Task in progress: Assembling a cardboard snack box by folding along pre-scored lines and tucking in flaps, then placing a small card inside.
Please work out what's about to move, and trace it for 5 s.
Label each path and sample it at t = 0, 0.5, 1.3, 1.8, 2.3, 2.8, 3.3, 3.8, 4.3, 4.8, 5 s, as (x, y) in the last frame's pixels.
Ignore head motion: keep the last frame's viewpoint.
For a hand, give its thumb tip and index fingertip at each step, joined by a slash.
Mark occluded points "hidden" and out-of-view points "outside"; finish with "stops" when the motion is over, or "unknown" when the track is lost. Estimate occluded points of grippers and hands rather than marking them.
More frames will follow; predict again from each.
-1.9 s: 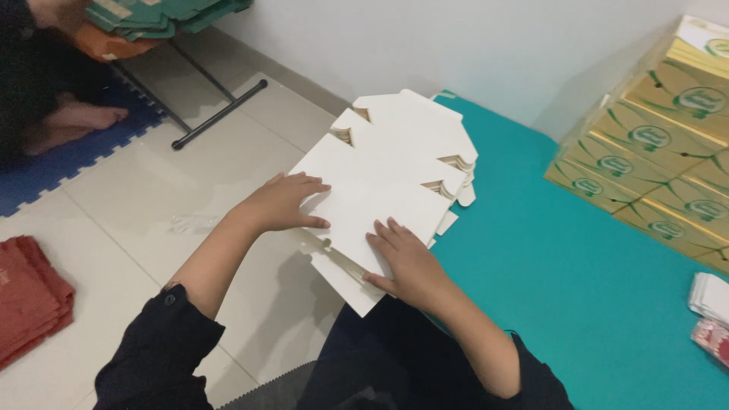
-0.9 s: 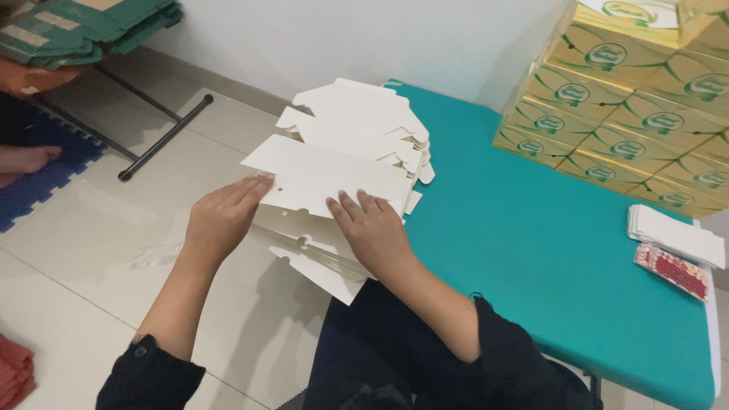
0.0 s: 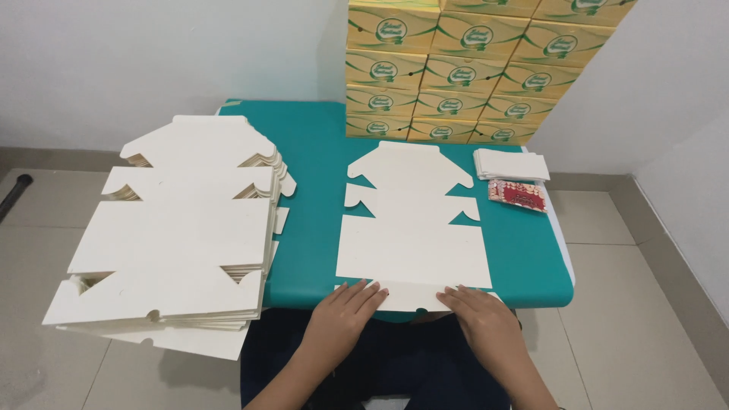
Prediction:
white and yellow cardboard snack box blank: (411, 221) (410, 217) (405, 216) (405, 215) (403, 214) (398, 217) (406, 217) (403, 218) (396, 210) (390, 231) (387, 234)
left hand: (365, 308)/(384, 292) (386, 274)/(384, 259) (406, 310)/(404, 261) (396, 311)/(391, 264) (397, 313)/(395, 259) (394, 315)/(390, 258) (394, 315)/(394, 258) (393, 316)/(392, 259) (391, 307)/(382, 252) (370, 305)/(371, 274) (379, 303)/(380, 274)
right hand: (456, 312)/(440, 295) (442, 276)/(443, 261) (410, 294)/(407, 264) (418, 285)/(421, 256) (406, 266)/(419, 259) (398, 261)/(412, 263) (391, 255)/(401, 265) (405, 283)/(410, 258) (398, 282)/(403, 242) (404, 304)/(396, 268) (419, 291)/(406, 277)

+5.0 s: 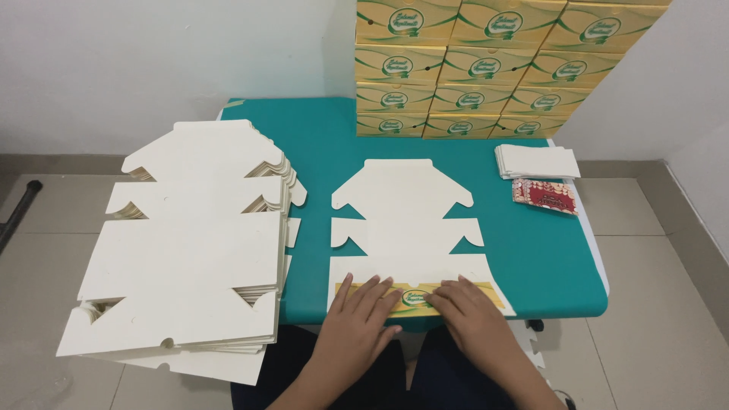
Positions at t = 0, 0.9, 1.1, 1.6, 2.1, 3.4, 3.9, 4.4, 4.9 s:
white and yellow cardboard snack box blank: (408, 251) (410, 229) (413, 232) (412, 235) (411, 236) (410, 236) (415, 235) (434, 243) (418, 225)
left hand: (402, 327)/(402, 296) (435, 323)/(414, 269) (436, 326)/(418, 273) (437, 325)/(410, 268) (435, 351)/(409, 272) (428, 334)/(403, 274) (370, 274)/(329, 237) (358, 285)/(345, 263) (364, 239)/(343, 215)
right hand: (443, 310)/(429, 295) (428, 215)/(415, 205) (430, 219)/(417, 206) (435, 283)/(434, 264) (425, 292)/(417, 275) (432, 288)/(420, 274) (460, 278)/(490, 247) (501, 285)/(528, 265) (431, 291)/(430, 267)

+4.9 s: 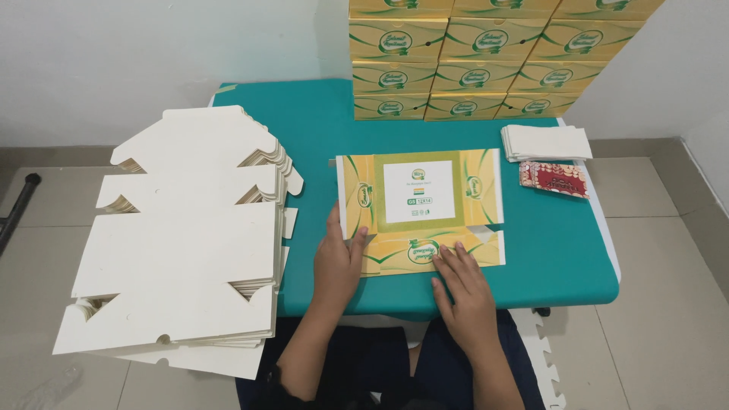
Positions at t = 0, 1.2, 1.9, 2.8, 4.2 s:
white and yellow cardboard snack box blank: (419, 213) (415, 214) (413, 216) (411, 216) (431, 232)
left hand: (363, 229)/(341, 204) (412, 324)/(403, 272) (412, 319)/(405, 269) (417, 314)/(406, 270) (329, 285)/(338, 268)
right hand: (434, 281)/(433, 256) (407, 282)/(406, 277) (409, 286)/(406, 274) (477, 251)/(479, 241) (426, 302)/(413, 267)

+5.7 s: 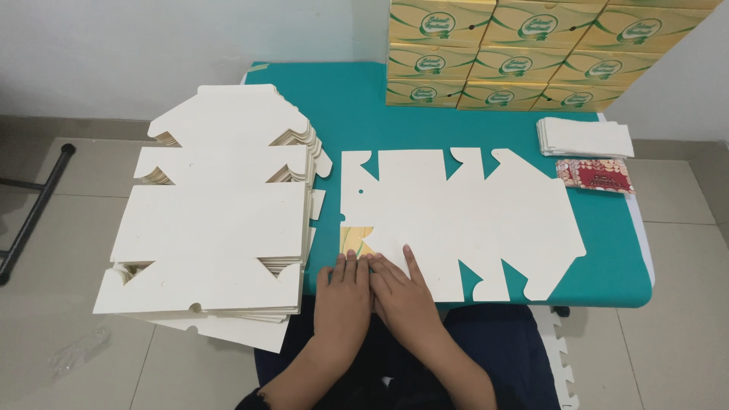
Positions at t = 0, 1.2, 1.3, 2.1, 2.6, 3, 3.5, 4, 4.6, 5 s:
left hand: (365, 287)/(363, 257) (393, 295)/(386, 253) (402, 295)/(385, 254) (408, 308)/(382, 255) (400, 320)/(383, 256) (390, 304)/(370, 258) (446, 328)/(446, 269) (458, 311)/(454, 273) (450, 324)/(457, 269) (450, 324)/(457, 270)
right hand: (370, 285)/(366, 267) (425, 251)/(435, 235) (423, 254)/(426, 243) (438, 264)/(434, 254) (407, 298)/(407, 258) (480, 304)/(474, 265) (482, 289)/(481, 263) (461, 269)/(463, 271) (460, 282)/(460, 269) (530, 315)/(526, 276)

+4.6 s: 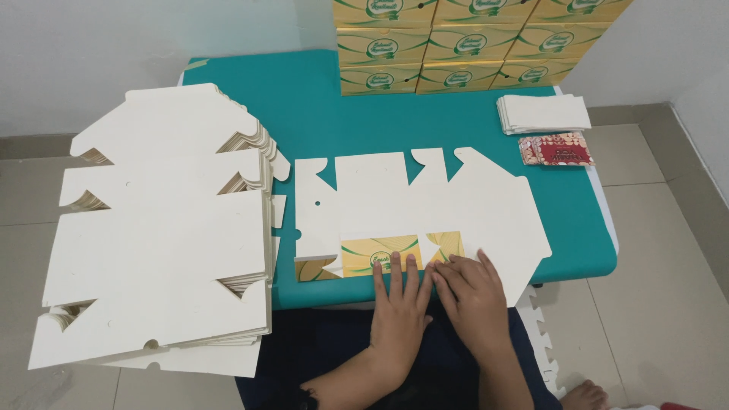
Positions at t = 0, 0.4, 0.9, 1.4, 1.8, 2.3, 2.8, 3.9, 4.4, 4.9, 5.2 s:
white and yellow cardboard snack box blank: (415, 221) (415, 220) (414, 219) (415, 219) (415, 218) (415, 219) (420, 220) (407, 199) stops
left hand: (432, 317)/(433, 262) (432, 317)/(434, 263) (436, 306)/(429, 262) (464, 314)/(469, 258) (467, 310)/(475, 258) (464, 310)/(478, 260) (461, 321)/(459, 287) (395, 332)/(387, 303) (370, 315)/(384, 306) (373, 316)/(378, 311) (374, 314)/(379, 311)
right hand: (437, 277)/(436, 263) (509, 298)/(502, 261) (498, 255)/(514, 240) (499, 255)/(502, 245) (500, 264)/(493, 255) (502, 273)/(493, 256) (547, 273)/(539, 256) (414, 310)/(415, 304) (403, 316)/(406, 301) (407, 318)/(399, 309) (434, 310)/(428, 304)

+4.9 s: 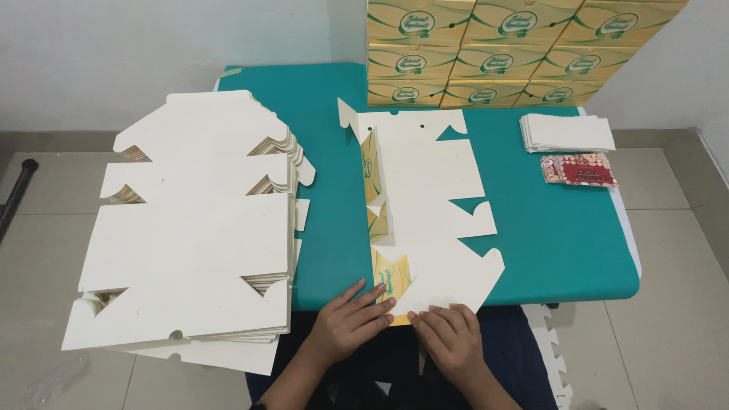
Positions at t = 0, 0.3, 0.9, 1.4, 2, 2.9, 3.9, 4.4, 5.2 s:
white and yellow cardboard snack box blank: (427, 211) (426, 210) (428, 211) (437, 233) (443, 256) (445, 241) (448, 240) (447, 239) (442, 242)
left hand: (386, 321)/(392, 316) (388, 319)/(393, 316) (388, 320)/(390, 317) (373, 337)/(374, 334) (331, 303)/(319, 266) (380, 311)/(348, 270) (377, 316)/(359, 269) (400, 328)/(400, 274) (402, 324)/(396, 273)
right hand: (420, 326)/(411, 317) (446, 320)/(441, 313) (455, 312)/(454, 309) (471, 321)/(471, 297) (422, 335)/(415, 323) (370, 255)/(379, 228) (378, 320)/(382, 277) (427, 319)/(416, 277) (419, 274)/(436, 243)

